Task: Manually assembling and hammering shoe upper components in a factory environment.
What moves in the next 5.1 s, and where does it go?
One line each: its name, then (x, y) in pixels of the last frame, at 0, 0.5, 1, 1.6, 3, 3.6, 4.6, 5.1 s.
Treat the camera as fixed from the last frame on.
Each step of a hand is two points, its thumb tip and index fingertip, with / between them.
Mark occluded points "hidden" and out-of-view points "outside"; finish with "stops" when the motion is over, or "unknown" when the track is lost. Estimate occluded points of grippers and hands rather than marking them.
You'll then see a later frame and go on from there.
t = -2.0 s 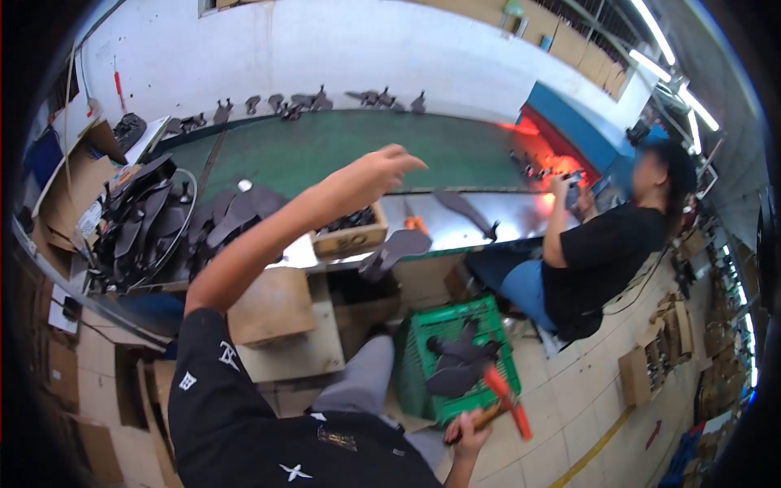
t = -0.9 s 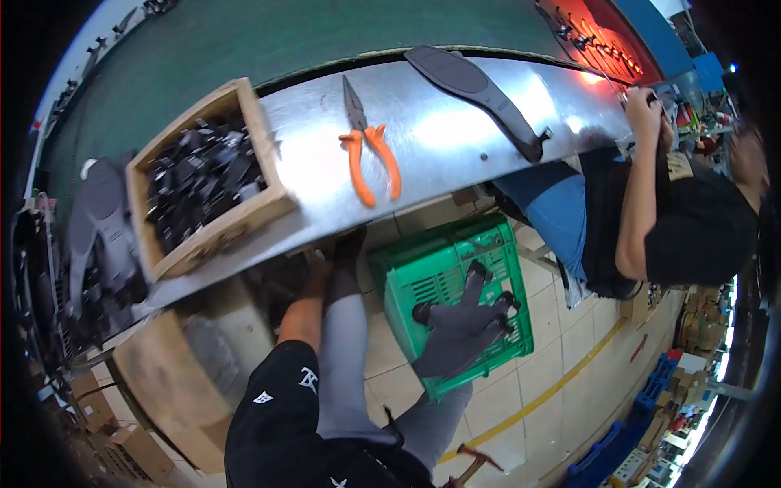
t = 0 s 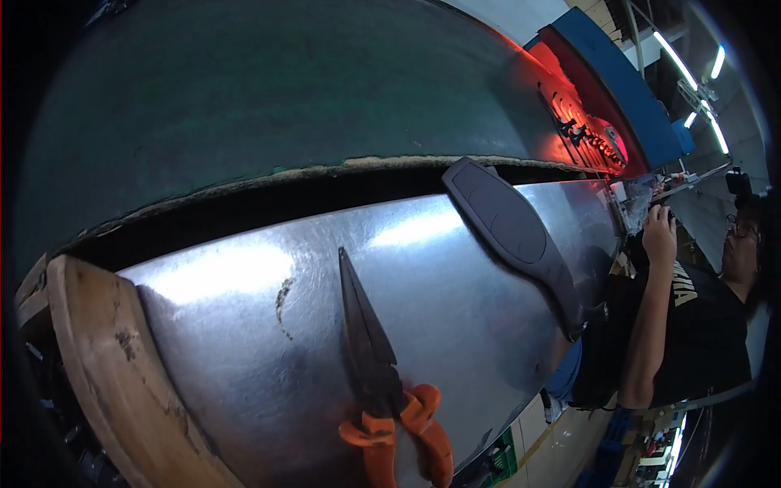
right hand: (624, 217)/(632, 205) (673, 223)/(670, 211) (727, 353)/(730, 343) (669, 480)/(668, 474) outside outside unknown

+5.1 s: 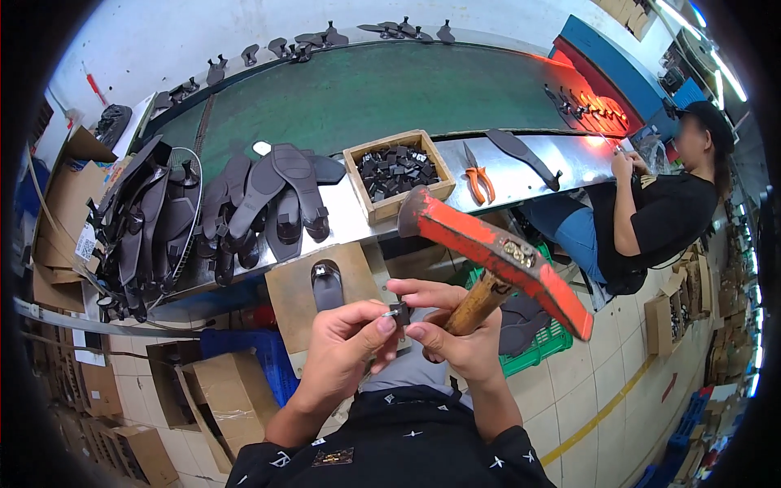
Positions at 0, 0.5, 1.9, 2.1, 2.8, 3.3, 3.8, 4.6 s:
red-headed hammer with wooden handle: (488, 287) (453, 247) (357, 267) (360, 289) (424, 326) (365, 308) (325, 303) (331, 308)
orange-handled pliers: (476, 173) (476, 173) (476, 173) (476, 173) (476, 173) (476, 173) (476, 173) (500, 206)
dark heeled shoe sole: (327, 293) (327, 293) (317, 350) (321, 346) (322, 355) (327, 358) (328, 431) (459, 429)
small black heel tip with pin: (398, 314) (382, 292) (332, 281) (332, 280) (329, 281) (334, 315) (343, 363) (420, 331)
left hand: (386, 319)/(398, 319) (319, 284)/(306, 266) (335, 291)/(331, 276) (332, 291)/(330, 277) (341, 302)/(283, 242) (334, 301)/(327, 275) (355, 384)/(362, 377) (428, 350)/(439, 351)
right hand: (408, 327)/(409, 302) (392, 299)/(384, 285) (359, 311)/(362, 293) (366, 333)/(369, 304) (398, 357)/(392, 331) (371, 338)/(376, 315) (357, 313)/(348, 286) (509, 217)/(485, 214)

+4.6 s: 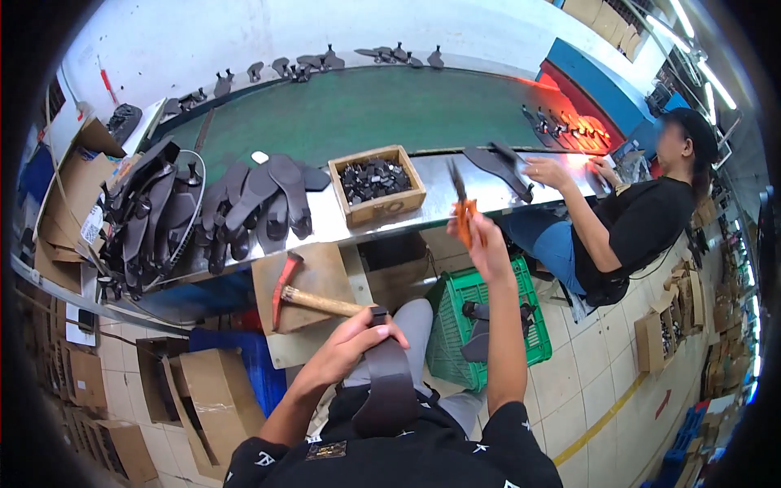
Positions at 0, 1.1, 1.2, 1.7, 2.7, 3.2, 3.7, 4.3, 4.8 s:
orange-handled pliers: (464, 210) (545, 389) (546, 388) (542, 389) (538, 401) (553, 402) (546, 404) (537, 401) (545, 401)
dark heeled shoe sole: (388, 378) (484, 413) (484, 413) (481, 415) (472, 422) (479, 427) (481, 427) (474, 424) (474, 427)
small black heel tip with pin: (378, 312) (500, 374) (500, 373) (498, 376) (496, 379) (500, 388) (499, 386) (495, 378) (497, 384)
left hand: (384, 329)/(397, 334) (506, 388)/(507, 393) (506, 388)/(508, 393) (504, 390)/(508, 395) (500, 392)/(498, 401) (500, 401)/(499, 411) (503, 399)/(504, 411) (498, 388)/(494, 401) (499, 397)/(496, 410)
right hand: (471, 218)/(451, 217) (539, 421)/(530, 405) (540, 420)/(531, 403) (540, 422)/(526, 402) (536, 431)/(531, 418) (551, 435)/(543, 431) (552, 437)/(542, 425) (544, 433)/(539, 423) (545, 433)/(542, 427)

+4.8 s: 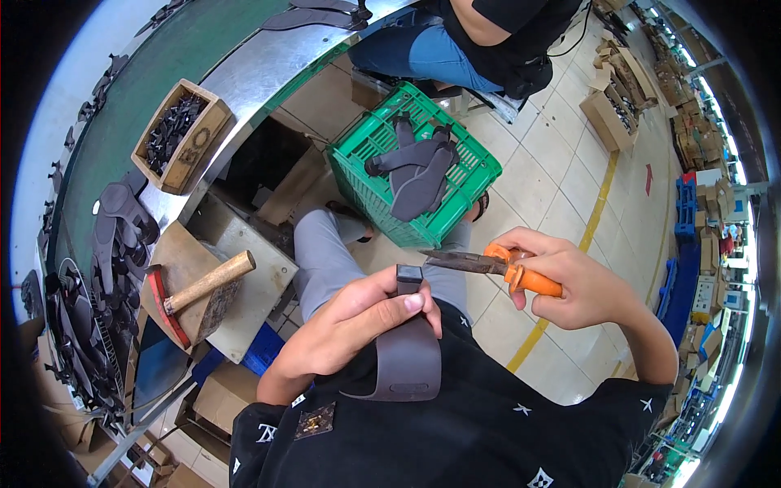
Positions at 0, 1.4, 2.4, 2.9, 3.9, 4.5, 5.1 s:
orange-handled pliers: (500, 266) (486, 280) (249, 74) stops
dark heeled shoe sole: (406, 354) (398, 359) (300, 352) (309, 314) (411, 231) (419, 175) (419, 175)
small black heel tip with pin: (409, 274) (402, 284) (190, 344) (250, 225) hidden hidden hidden
dark square-toed heeled sole: hidden hidden hidden hidden hidden (75, 312) (95, 282)
left hand: (417, 297)/(431, 309) (416, 309)/(419, 324) (194, 346)/(215, 359) (269, 220)/(277, 243) (394, 174)/(392, 170) (72, 314)/(71, 293) (91, 281)/(81, 278)
right hand: (529, 304)/(519, 297) (522, 308)/(502, 300) (279, 101)/(271, 92) (332, 253)/(328, 267) (416, 201)/(403, 196) (333, 241)/(326, 234) (365, 233)/(361, 227)

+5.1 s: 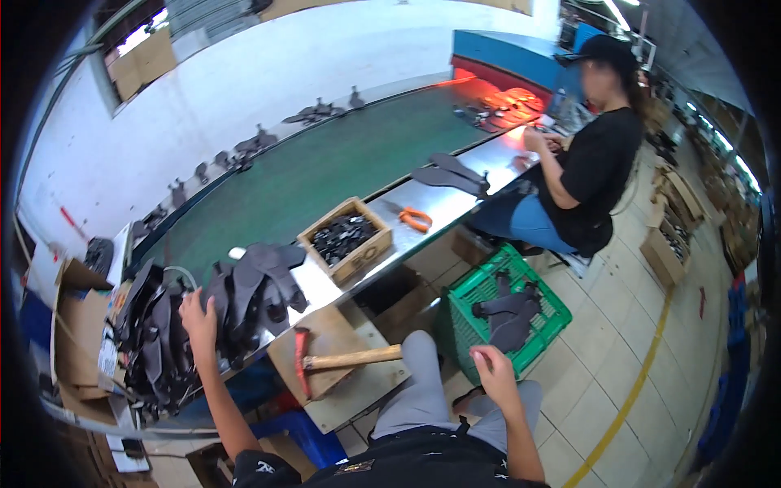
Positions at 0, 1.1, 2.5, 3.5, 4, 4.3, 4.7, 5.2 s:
red-headed hammer with wooden handle: (330, 361) (330, 361) (527, 397) (388, 298) (309, 315) (302, 328) (302, 329) (325, 330)
dark square-toed heeled sole: hidden (332, 331) (332, 372) (332, 372) (345, 377) stops
small black heel tip with pin: hidden hidden hidden (361, 338) hidden hidden hidden (315, 330)
left hand: (208, 301)/(197, 291) (362, 340)/(315, 300) (342, 227)/(340, 221) (317, 334)/(301, 323) (317, 338)/(310, 326) stops
right hand: (478, 354)/(475, 351) (345, 343)/(346, 327) (493, 408)/(482, 400) (368, 346)/(362, 335) (325, 332)/(316, 319) (326, 333)/(313, 323) (328, 336)/(316, 326) (347, 365)/(337, 332)

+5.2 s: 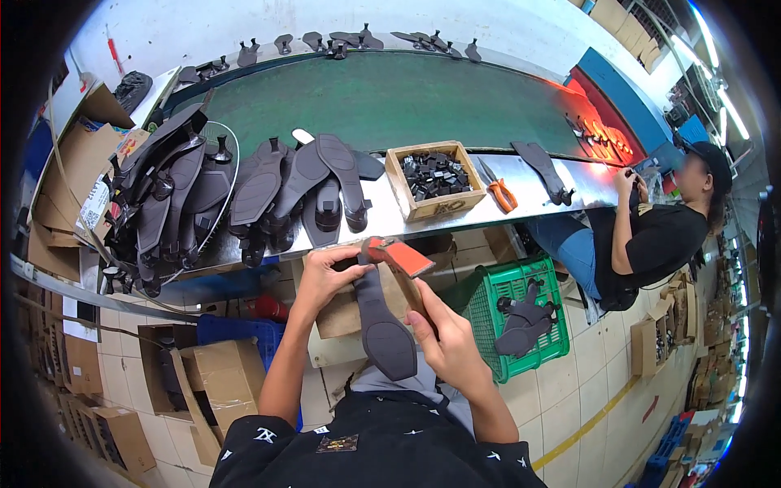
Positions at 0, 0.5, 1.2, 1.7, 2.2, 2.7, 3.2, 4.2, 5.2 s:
red-headed hammer with wooden handle: (406, 271) (393, 276) (399, 275) (375, 285) (377, 288) (377, 288) (377, 288) (377, 288) (498, 383)
dark square-toed heeled sole: (382, 323) (384, 325) (382, 326) (396, 410) (435, 415) (435, 376) (538, 336) (539, 319) (539, 319)
small black heel tip with pin: (365, 257) hidden hidden (397, 353) (442, 377) (368, 340) hidden hidden hidden
dark heeled shoe sole: hidden hidden hidden hidden hidden hidden hidden (435, 342) (353, 316)
left hand: (366, 269)/(365, 252) (373, 282)/(335, 218) (367, 280)/(358, 240) (401, 377)/(407, 372) (438, 397)/(440, 400) (383, 338)/(385, 318) (481, 353)/(492, 307) (449, 341)/(445, 296) (412, 175)/(413, 165)
right hand: (412, 318)/(417, 278) (405, 319)/(409, 275) (403, 315)/(409, 273) (404, 307)/(391, 278) (456, 382)/(415, 367) (432, 360)/(423, 335) (535, 332)/(534, 329) (482, 392)/(461, 350) (481, 385)/(475, 387)

